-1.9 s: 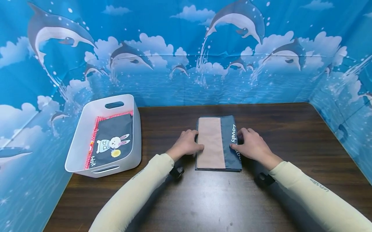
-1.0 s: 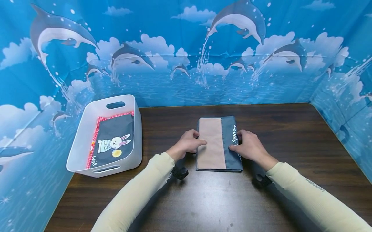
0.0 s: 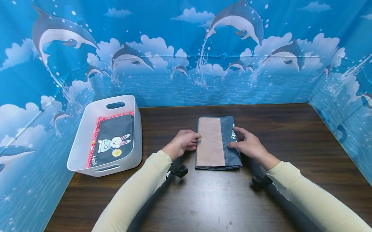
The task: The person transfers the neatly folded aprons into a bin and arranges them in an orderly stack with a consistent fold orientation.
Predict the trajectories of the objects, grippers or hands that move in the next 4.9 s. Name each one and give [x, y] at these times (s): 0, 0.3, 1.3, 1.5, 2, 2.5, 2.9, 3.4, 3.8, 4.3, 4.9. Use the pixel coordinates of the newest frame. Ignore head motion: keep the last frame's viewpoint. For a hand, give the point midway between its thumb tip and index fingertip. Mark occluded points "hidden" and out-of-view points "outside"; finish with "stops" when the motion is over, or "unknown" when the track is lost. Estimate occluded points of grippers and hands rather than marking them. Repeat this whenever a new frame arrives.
right hand: [226, 136] [224, 138] [223, 138] [224, 138] [221, 144] stops

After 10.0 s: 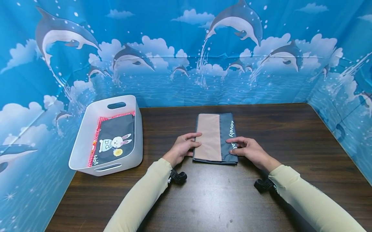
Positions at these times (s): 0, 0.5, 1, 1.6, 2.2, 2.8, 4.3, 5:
folded pink and gray apron with white lettering: [216, 138] [216, 138] [215, 138] [215, 137] [215, 135] [212, 127] [200, 107] [174, 112]
left hand: [197, 138] [197, 138] [197, 137] [197, 137] [196, 134] [192, 125] [175, 106] [150, 112]
right hand: [223, 146] [223, 146] [223, 146] [223, 146] [223, 144] [221, 136] [212, 117] [187, 121]

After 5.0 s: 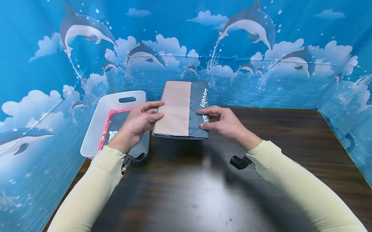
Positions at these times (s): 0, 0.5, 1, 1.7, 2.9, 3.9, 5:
folded pink and gray apron with white lettering: [183, 109] [151, 113] [126, 118] [105, 124] [109, 125] [112, 126] [112, 126]
left hand: [160, 108] [128, 113] [105, 119] [78, 127] [86, 128] [90, 129] [89, 129]
right hand: [195, 119] [161, 121] [141, 126] [116, 132] [120, 130] stops

